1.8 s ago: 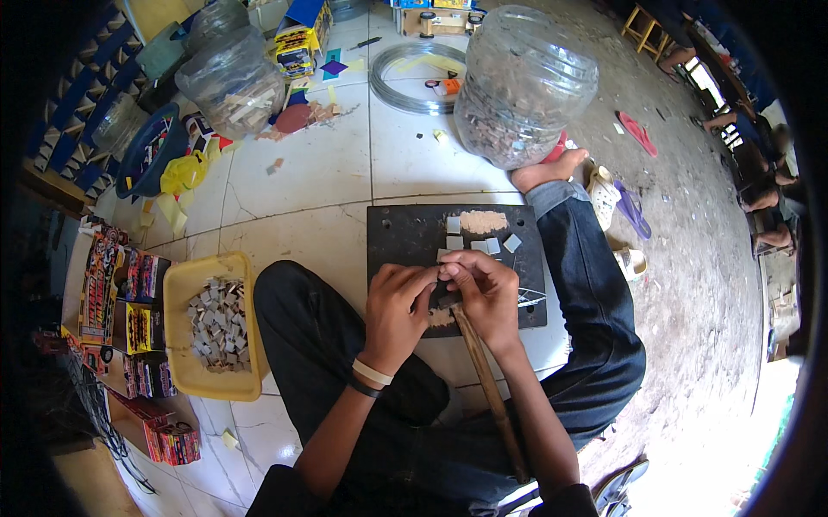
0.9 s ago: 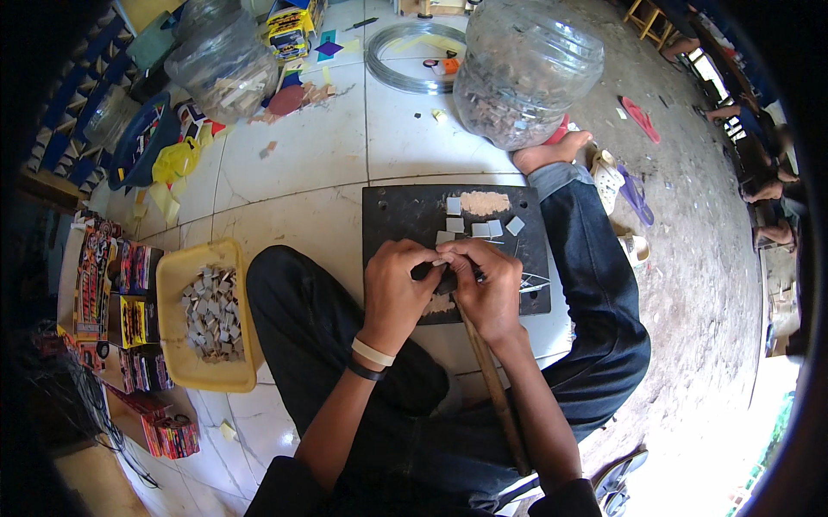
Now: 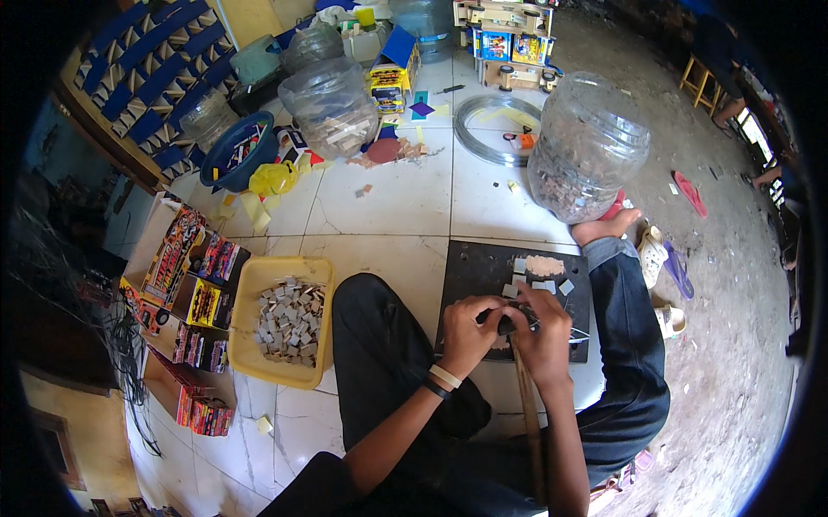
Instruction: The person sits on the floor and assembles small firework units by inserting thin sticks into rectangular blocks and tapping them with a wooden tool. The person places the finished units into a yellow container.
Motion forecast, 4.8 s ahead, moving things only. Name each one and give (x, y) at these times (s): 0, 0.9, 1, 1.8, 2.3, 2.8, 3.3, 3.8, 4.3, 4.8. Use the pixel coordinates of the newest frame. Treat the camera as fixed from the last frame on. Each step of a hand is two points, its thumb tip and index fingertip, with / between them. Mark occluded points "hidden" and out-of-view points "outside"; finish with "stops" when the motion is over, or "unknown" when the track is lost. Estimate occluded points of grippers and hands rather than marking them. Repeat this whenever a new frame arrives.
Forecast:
wooden-handled hammer: (528, 403) (539, 367) (543, 360) (537, 362) (519, 398) (521, 407) stops
small grey rectangular block: hidden hidden hidden hidden hidden hidden (501, 292) (485, 307) stops
thin stick: hidden hidden hidden hidden hidden hidden (526, 315) (530, 317) (505, 300) (498, 306)
left hand: (501, 307)/(502, 304) (501, 308)/(502, 306) (501, 308)/(503, 306) (499, 308)/(501, 306) (358, 310)/(357, 304) (484, 289)/(476, 265) (498, 293)/(500, 283) (487, 311)/(494, 298) stops
right hand: (519, 309)/(521, 291) (543, 407)/(551, 358) (544, 399)/(553, 351) (539, 404)/(549, 360) (518, 423)/(526, 389) (544, 346)/(553, 321) (535, 320)/(537, 316) (542, 314)/(546, 314) (513, 298)/(521, 297) (502, 301)/(509, 299)

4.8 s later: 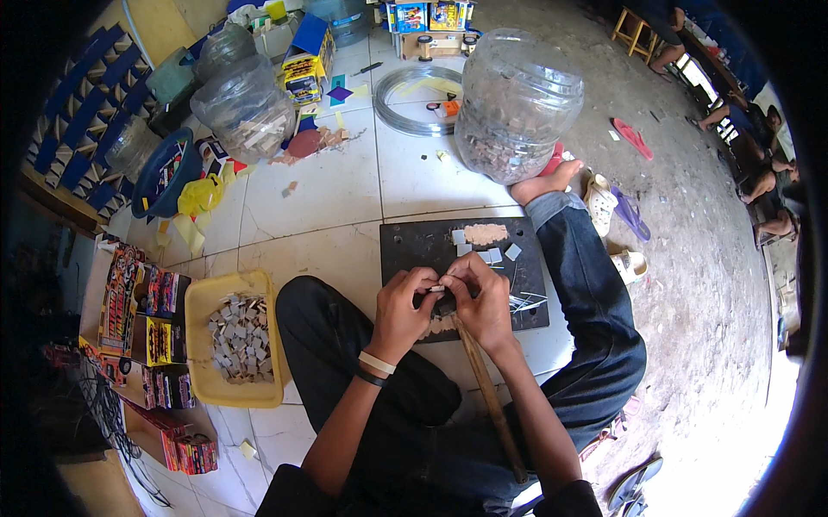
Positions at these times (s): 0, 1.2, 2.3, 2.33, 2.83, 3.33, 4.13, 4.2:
wooden-handled hammer: (489, 392) (489, 392) (503, 326) (503, 326) (506, 369) (494, 351) stops
small grey rectangular block: (436, 288) (446, 289) (443, 286) (443, 286) (447, 296) (472, 355) stops
thin stick: (444, 284) hidden (452, 279) (452, 279) (465, 315) (479, 356) hidden hidden
left hand: (437, 293)/(434, 276) (445, 288)/(443, 286) (442, 285)/(441, 284) (441, 285)/(441, 283) (444, 294)/(446, 291) (469, 359)/(471, 350) (465, 354)/(474, 345) (463, 355)/(473, 347)
right hand: (447, 278)/(454, 275) (463, 293)/(472, 272) (521, 378)/(515, 330) (521, 379)/(517, 331) (510, 400)/(514, 361) (471, 361)/(468, 349) (472, 367)/(472, 361) (473, 365)/(471, 361)

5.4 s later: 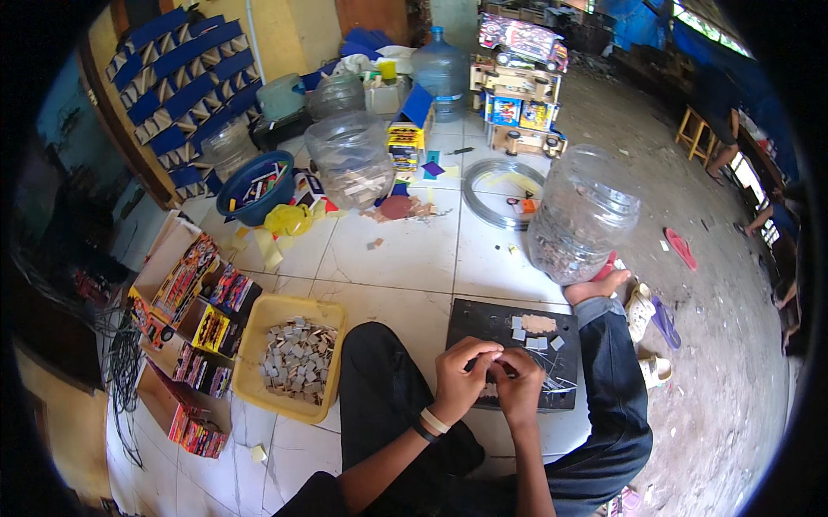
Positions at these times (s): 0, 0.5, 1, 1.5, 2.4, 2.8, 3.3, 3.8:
wooden-handled hammer: hidden hidden (528, 432) (521, 408) (526, 403) (525, 401) (520, 405) (500, 446)
left hand: (493, 351)/(497, 346) (486, 354)/(492, 348) (483, 352)/(489, 348) (481, 354)/(487, 350) (483, 355)/(488, 349) (485, 357)/(481, 332) (483, 355)/(482, 337) (306, 335)/(303, 321)
right hand: (489, 366)/(493, 357) (493, 371)/(500, 356) (517, 460)/(533, 434) (519, 450)/(531, 403) (524, 445)/(534, 404) (520, 447)/(532, 405) (521, 447)/(531, 405) (494, 474)/(508, 439)

